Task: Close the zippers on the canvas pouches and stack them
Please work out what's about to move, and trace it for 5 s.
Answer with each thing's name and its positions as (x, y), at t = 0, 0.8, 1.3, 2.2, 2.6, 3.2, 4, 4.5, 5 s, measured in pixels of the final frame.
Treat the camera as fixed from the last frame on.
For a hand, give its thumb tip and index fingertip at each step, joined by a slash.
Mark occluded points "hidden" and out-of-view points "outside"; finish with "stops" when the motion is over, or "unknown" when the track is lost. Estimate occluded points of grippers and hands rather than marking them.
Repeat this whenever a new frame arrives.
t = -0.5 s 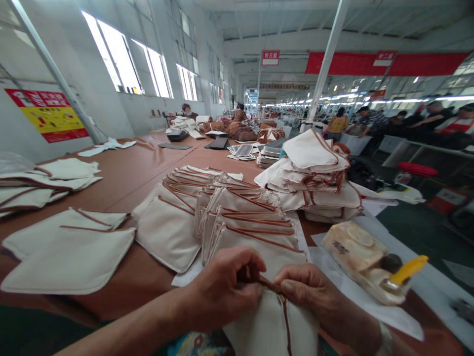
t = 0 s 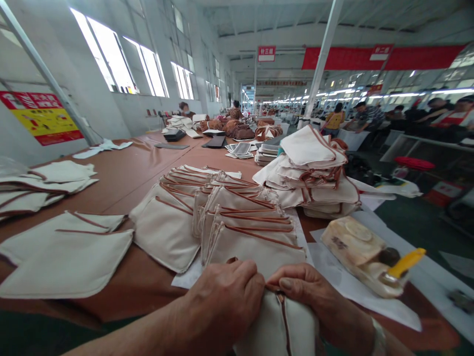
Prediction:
cream canvas pouch with brown trim: (280, 326) (281, 337) (286, 339) (265, 339) (255, 329) (349, 327) (288, 336) (261, 342) (265, 333)
left hand: (254, 292)/(257, 298) (263, 288)/(262, 296) (290, 301)/(271, 317) (215, 304)/(214, 289) (268, 291)/(241, 278) (231, 215)/(224, 227) (284, 336)/(266, 312) (272, 317)/(269, 317) (287, 311)/(267, 302)
right hand: (280, 284)/(268, 293) (283, 299)/(283, 312) (282, 306)/(289, 316) (308, 302)/(297, 305) (275, 325)/(261, 285) (336, 293)/(322, 305) (304, 334)/(299, 340) (281, 320)/(278, 309) (279, 299)/(288, 312)

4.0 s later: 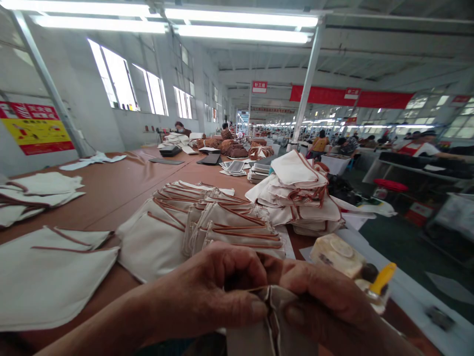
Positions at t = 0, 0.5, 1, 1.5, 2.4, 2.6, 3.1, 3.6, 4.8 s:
cream canvas pouch with brown trim: (270, 321) (251, 345) (254, 338) (264, 334) (254, 344) (259, 346) (250, 355) (252, 349) (256, 336)
left hand: (267, 319)/(255, 305) (260, 323)/(258, 325) (273, 314)/(256, 310) (254, 303)/(251, 313) (264, 312)/(252, 328) (258, 312)/(254, 319) (256, 331)/(257, 329) (266, 314)/(254, 325) (260, 309)/(243, 318)
right hand: (283, 318)/(279, 326) (267, 319)/(266, 315) (267, 305)/(275, 319) (260, 299)/(262, 313) (263, 302)/(264, 312) (266, 305)/(262, 307) unknown

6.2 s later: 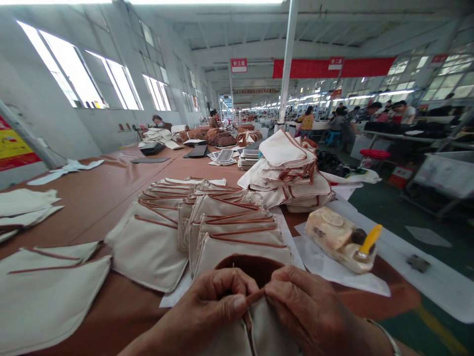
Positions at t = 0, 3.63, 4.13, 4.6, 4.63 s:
cream canvas pouch with brown trim: (256, 324) (282, 144) stops
cream canvas pouch with brown trim: (243, 251) (225, 259) (211, 308) outside outside
left hand: (251, 302)/(241, 315) (254, 264)/(251, 258) unknown

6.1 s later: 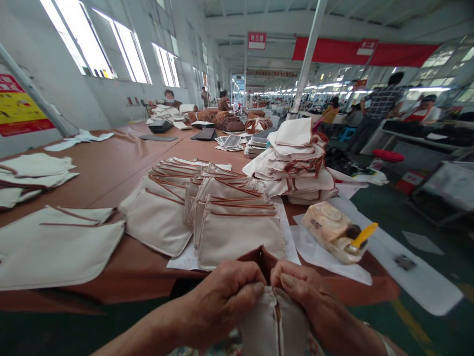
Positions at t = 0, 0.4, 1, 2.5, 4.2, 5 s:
cream canvas pouch with brown trim: (274, 321) (265, 320) (260, 315) (265, 310) (226, 275) (243, 285)
left hand: (265, 286)/(257, 308) (273, 305)/(258, 301) (259, 287)/(260, 297) (268, 277)/(257, 291) (230, 286)/(216, 280) (251, 262)/(244, 276)
right hand: (280, 279)/(284, 300) (267, 282)/(273, 298) (264, 283)/(272, 290) (270, 278)/(280, 298) unknown

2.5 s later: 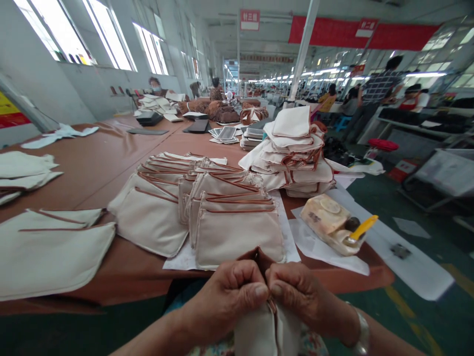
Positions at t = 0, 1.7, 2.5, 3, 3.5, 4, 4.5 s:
cream canvas pouch with brown trim: (267, 324) (221, 295) (242, 299) (249, 308) (256, 311) stops
left hand: (270, 289)/(257, 302) (225, 315)/(211, 297) (250, 274)/(242, 287) (257, 287)/(247, 298) (260, 288)/(250, 294) (258, 285)/(251, 290) (264, 277)/(250, 285)

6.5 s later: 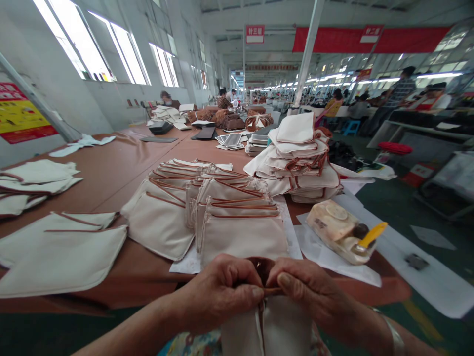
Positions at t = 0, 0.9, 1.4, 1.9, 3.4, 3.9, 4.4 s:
cream canvas pouch with brown trim: (265, 324) (261, 319) (257, 284) (249, 138) (298, 120) stops
cream canvas pouch with brown trim: (244, 238) (244, 238) (244, 238) (244, 238) (233, 285) (217, 336) (228, 312)
left hand: (267, 295)/(258, 310) (258, 289)/(252, 298) (249, 262)/(244, 279) (218, 237)/(221, 219) (225, 306)/(221, 310) (228, 317)/(218, 328) (216, 298)/(228, 291)
right hand: (280, 280)/(275, 296) (266, 279)/(274, 290) (270, 276)/(260, 242) (289, 124)/(284, 127) (255, 214)/(256, 214) (241, 309)/(228, 289) (249, 298)/(245, 288)

